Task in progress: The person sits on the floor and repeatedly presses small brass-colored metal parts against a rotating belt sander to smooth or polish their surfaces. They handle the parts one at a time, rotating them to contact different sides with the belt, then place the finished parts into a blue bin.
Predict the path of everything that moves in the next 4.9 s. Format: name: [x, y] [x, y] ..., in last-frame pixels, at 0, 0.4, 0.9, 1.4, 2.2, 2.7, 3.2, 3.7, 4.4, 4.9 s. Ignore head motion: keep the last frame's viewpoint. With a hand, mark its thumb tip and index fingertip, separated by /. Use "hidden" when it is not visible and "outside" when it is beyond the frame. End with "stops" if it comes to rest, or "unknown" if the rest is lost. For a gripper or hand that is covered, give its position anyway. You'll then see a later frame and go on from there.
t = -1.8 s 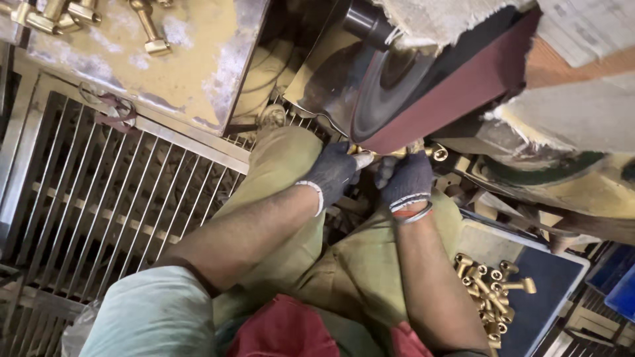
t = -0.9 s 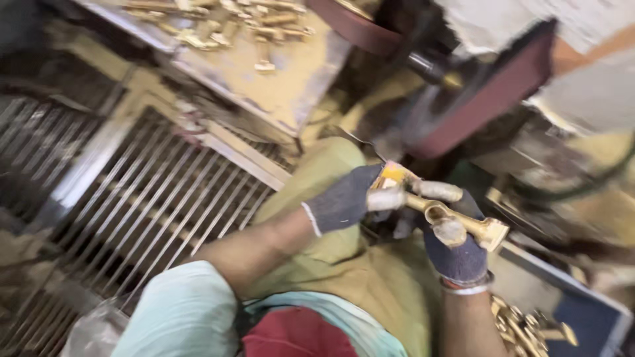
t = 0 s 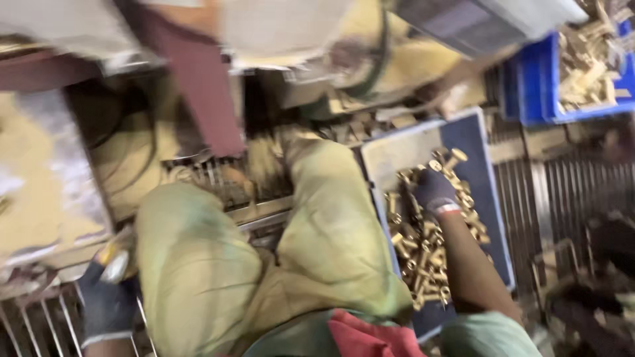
brass T-shaped fitting: hidden hidden [490, 171] [281, 254] [259, 209] [258, 204] [241, 204] [248, 203] [239, 195] [244, 203]
left hand: [129, 259]/[127, 243] [150, 257]/[148, 245] [111, 256]/[102, 240] [255, 244]/[251, 211] [248, 185]/[249, 181] [239, 200]/[235, 179] [223, 181]/[232, 181] [237, 182]/[238, 174] [229, 179]/[239, 177] [231, 186]/[229, 177]
right hand: [410, 184]/[417, 179] [403, 179]/[406, 171] [521, 187]/[512, 152] [267, 279]/[267, 250] [249, 230]/[236, 208] [263, 208]/[255, 198] [234, 222]/[229, 218] [245, 215]/[230, 204] [224, 215]/[216, 209] [242, 220]/[236, 200]

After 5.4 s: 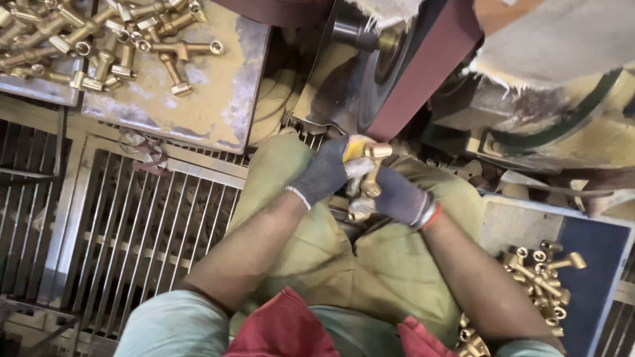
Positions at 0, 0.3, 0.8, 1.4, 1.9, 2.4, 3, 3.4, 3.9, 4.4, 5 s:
brass T-shaped fitting: [370, 182] [369, 192] [367, 166] [367, 166] [378, 162] [362, 172] [360, 175] [363, 171] [362, 159] [410, 216] [384, 187]
left hand: [369, 163]/[376, 147] [381, 183]/[386, 162] [371, 147]/[373, 136] [370, 140]/[369, 142] [376, 151]/[372, 139] [364, 150]/[364, 147] [363, 149]/[366, 149] [359, 148]/[365, 143] [360, 142]/[365, 148] [409, 268]/[422, 227] [382, 176]/[393, 158]
right hand: [355, 213]/[347, 183] [361, 215]/[357, 193] [348, 178]/[349, 159] [357, 172]/[354, 165] [372, 174]/[362, 161] [355, 181]/[352, 171] [355, 186]/[349, 173] [350, 176]/[342, 161] [346, 177]/[341, 169] [413, 202]/[395, 187] [374, 195]/[375, 183]

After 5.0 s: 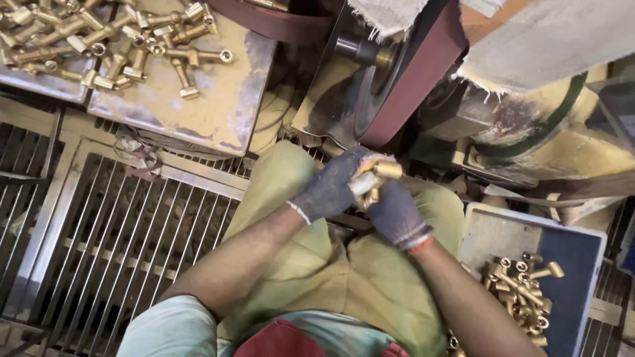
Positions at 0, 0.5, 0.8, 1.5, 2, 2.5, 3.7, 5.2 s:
brass T-shaped fitting: [375, 188] [354, 163] [352, 158] [354, 173] [354, 157] [348, 165] [356, 170] [359, 157]
left hand: [374, 177]/[385, 160] [358, 143]/[365, 143] [353, 144]/[357, 153] [357, 149]/[363, 141] [352, 145]/[357, 147] [347, 151]/[351, 156] [360, 146]/[357, 148] [358, 139]/[360, 143]
right hand: [365, 196]/[366, 185] [337, 175]/[333, 156] [340, 174]/[336, 159] [336, 189]/[338, 160] [347, 170]/[341, 167] [337, 182]/[334, 172] [345, 182]/[338, 165] [353, 152]/[347, 145]

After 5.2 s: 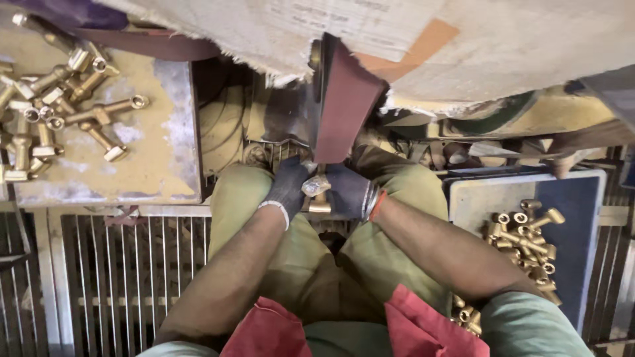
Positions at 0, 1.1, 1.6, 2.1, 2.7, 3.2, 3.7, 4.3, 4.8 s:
brass T-shaped fitting: [319, 185] [323, 197] [343, 300] [364, 190] [350, 155] [383, 210] [369, 180] [356, 160] [383, 198]
left hand: [317, 161]/[321, 163] [318, 170]/[319, 163] [334, 321]/[356, 286] [333, 213]/[332, 186] [322, 164]/[323, 161] [331, 226]/[318, 197] [335, 202]/[335, 192] [321, 165]/[323, 167] [339, 244]/[332, 212]
right hand: [308, 191]/[302, 181] [316, 216]/[308, 202] [340, 329]/[328, 296] [350, 192]/[344, 187] [354, 141]/[345, 147] [373, 211]/[361, 204] [365, 175]/[358, 180] [364, 140]/[346, 154] [386, 208]/[363, 197]

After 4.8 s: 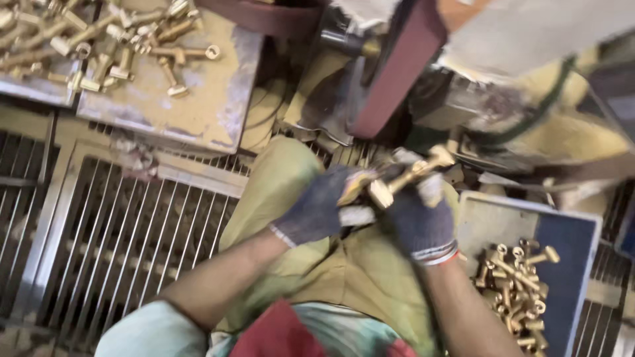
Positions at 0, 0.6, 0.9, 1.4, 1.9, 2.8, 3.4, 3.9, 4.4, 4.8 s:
brass T-shaped fitting: [412, 175] [417, 212] [395, 156] [381, 143] [397, 170] [381, 138] [375, 161] [334, 178] hidden hidden
left hand: [363, 212]/[362, 182] [367, 227]/[376, 198] [364, 172]/[364, 157] [355, 142]/[357, 144] [361, 177]/[359, 158] [356, 147]/[359, 150] [354, 158]/[361, 155] [292, 165]/[298, 165] [225, 141]/[223, 128] [256, 170]/[262, 154]
right hand: [414, 182]/[392, 173] [429, 210]/[398, 197] [409, 140]/[383, 154] [391, 126]/[378, 132] [402, 162]/[387, 158] [387, 126]/[375, 136] [379, 146]/[376, 144] [348, 212]/[349, 182] [492, 226]/[491, 221] [522, 256]/[526, 247]

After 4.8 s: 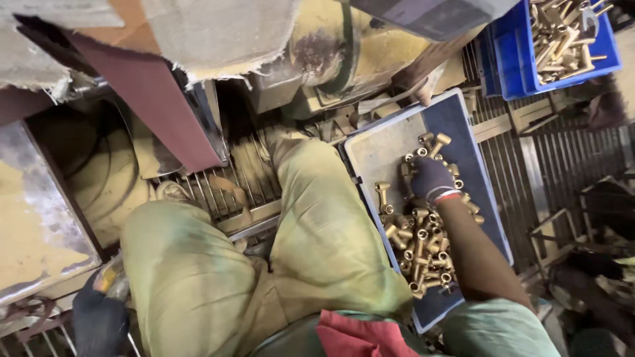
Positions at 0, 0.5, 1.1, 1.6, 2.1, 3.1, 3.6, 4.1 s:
brass T-shaped fitting: hidden [477, 150] [266, 260] [224, 212] [229, 213] [225, 193] [231, 198] [227, 200]
left hand: [127, 281]/[124, 259] [123, 272]/[114, 255] [251, 256]/[253, 223] [211, 190]/[213, 181] [219, 187]/[223, 181] [218, 174]/[224, 171] [215, 183]/[215, 173] [208, 178]/[215, 173]
right hand: [414, 170]/[413, 160] [479, 146]/[473, 133] [252, 292]/[249, 255] [218, 233]/[208, 216] [224, 225]/[215, 210] [214, 212]/[206, 204] [236, 206]/[224, 200] [223, 211]/[219, 206]

